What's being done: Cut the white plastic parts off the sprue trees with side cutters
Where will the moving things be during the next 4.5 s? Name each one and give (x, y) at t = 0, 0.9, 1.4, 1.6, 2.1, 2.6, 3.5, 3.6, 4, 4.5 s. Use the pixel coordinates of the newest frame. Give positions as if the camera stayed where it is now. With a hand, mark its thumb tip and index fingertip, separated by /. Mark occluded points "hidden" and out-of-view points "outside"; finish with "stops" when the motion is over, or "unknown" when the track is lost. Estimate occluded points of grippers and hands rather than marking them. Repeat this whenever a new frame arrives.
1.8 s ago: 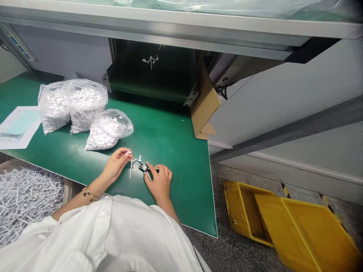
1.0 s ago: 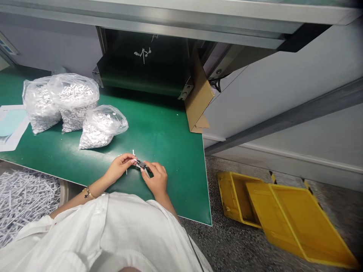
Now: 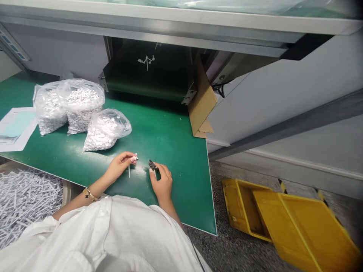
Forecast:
black-handled side cutters: (154, 168) (158, 166) (162, 166) (159, 166) (157, 166) (156, 165) (150, 170) (150, 170) (149, 170) (150, 167)
white plastic sprue tree: (130, 165) (130, 165) (130, 165) (130, 165) (134, 157) (144, 162) (145, 171) (145, 171) (143, 172) (149, 178)
small round white plastic part: (134, 159) (106, 120) hidden hidden hidden hidden hidden hidden hidden hidden
left hand: (135, 158)/(135, 156) (109, 119)/(111, 119) (133, 147)/(134, 145) (139, 161)/(138, 159) (138, 151)/(140, 151) (137, 154)/(136, 153) (142, 161)/(141, 160) (142, 162)/(140, 160) (142, 162)/(140, 162) (139, 161)/(138, 159)
right hand: (152, 169)/(153, 164) (157, 169)/(158, 161) (160, 167)/(160, 161) (157, 167)/(158, 161) (155, 167)/(157, 162) (155, 167)/(158, 159) (149, 170)/(149, 163) (149, 170)/(149, 164) (148, 171)/(149, 166) (149, 169)/(152, 164)

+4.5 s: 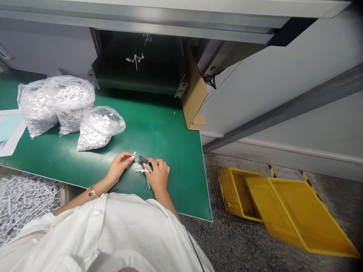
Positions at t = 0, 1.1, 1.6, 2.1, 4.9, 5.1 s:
white plastic sprue tree: (145, 173) (147, 182) (120, 160) hidden hidden hidden
white plastic sprue tree: (135, 60) hidden hidden hidden hidden (142, 107)
left hand: (134, 158)/(134, 156) (141, 180)/(149, 178) (110, 163)/(110, 156) outside unknown

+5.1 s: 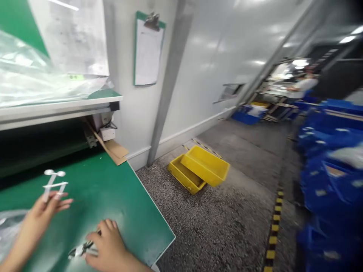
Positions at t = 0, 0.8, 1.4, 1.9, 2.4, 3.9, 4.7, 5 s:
black-handled side cutters: (84, 249) (89, 251) (87, 254) (87, 254) (88, 255) stops
white plastic sprue tree: (53, 185) (73, 240) (72, 241) (73, 243) (72, 242) (73, 243) (82, 229) (82, 229)
left hand: (63, 207)/(66, 205) (65, 261)/(74, 253) (63, 261)/(73, 255) (64, 260)/(74, 256) (63, 260)/(73, 257) (66, 259)/(74, 260) stops
right hand: (83, 260)/(87, 241) (89, 255)/(88, 244) (87, 257)/(86, 246) (87, 257)/(86, 246) (87, 258)/(85, 248) (86, 263)/(88, 255) (87, 262)/(85, 251) (87, 261)/(86, 252)

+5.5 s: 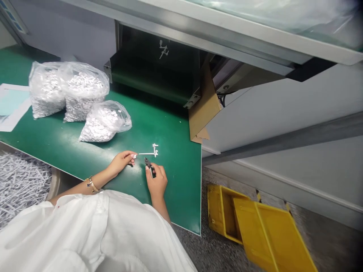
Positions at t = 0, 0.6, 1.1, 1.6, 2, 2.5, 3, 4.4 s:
black-handled side cutters: (150, 167) (150, 167) (148, 167) (137, 173) (147, 165) (144, 168) (144, 167) (115, 174)
white plastic sprue tree: (152, 153) (152, 153) (152, 153) (151, 153) (136, 148) (137, 152) (137, 153) (127, 160)
small white plastic part: (134, 156) (74, 100) hidden hidden hidden hidden hidden hidden
small round white plastic part: hidden hidden hidden hidden hidden (134, 160) (134, 160) (108, 154)
left hand: (136, 155)/(137, 155) (74, 101)/(71, 97) (76, 87)/(74, 79) (151, 147)/(155, 148) (138, 152)/(138, 152) (137, 157)/(137, 157) (138, 157)/(139, 157) (106, 152)/(109, 153)
right hand: (148, 167)/(149, 164) (147, 168)/(148, 164) (145, 167)/(147, 164) (137, 175)/(138, 169) (146, 173)/(151, 165) (144, 170)/(145, 162) (144, 170)/(144, 163) (114, 177)/(114, 169)

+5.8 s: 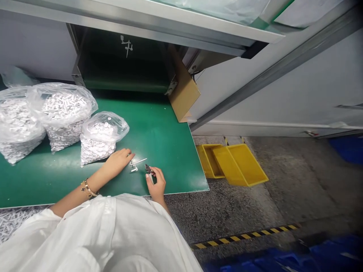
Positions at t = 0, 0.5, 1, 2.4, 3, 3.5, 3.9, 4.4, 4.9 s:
white plastic sprue tree: (136, 163) (131, 157) (137, 158) (141, 174) (138, 188) stops
small white plastic part: hidden hidden (128, 158) (136, 166) (135, 165) (136, 166) (136, 165) (133, 163) outside
left hand: (129, 158)/(134, 156) (135, 168)/(133, 168) (128, 159)/(130, 155) (136, 167)/(137, 165) (137, 166)/(136, 164) (137, 166)/(137, 164) (137, 166)/(137, 165) (132, 163)/(133, 162) outside

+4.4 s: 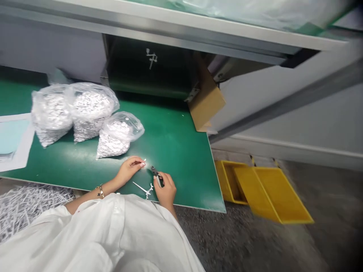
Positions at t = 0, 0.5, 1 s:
small white plastic part: (143, 162) (41, 104) hidden
left hand: (143, 162)/(144, 162) (45, 106)/(44, 103) (86, 122)/(86, 115)

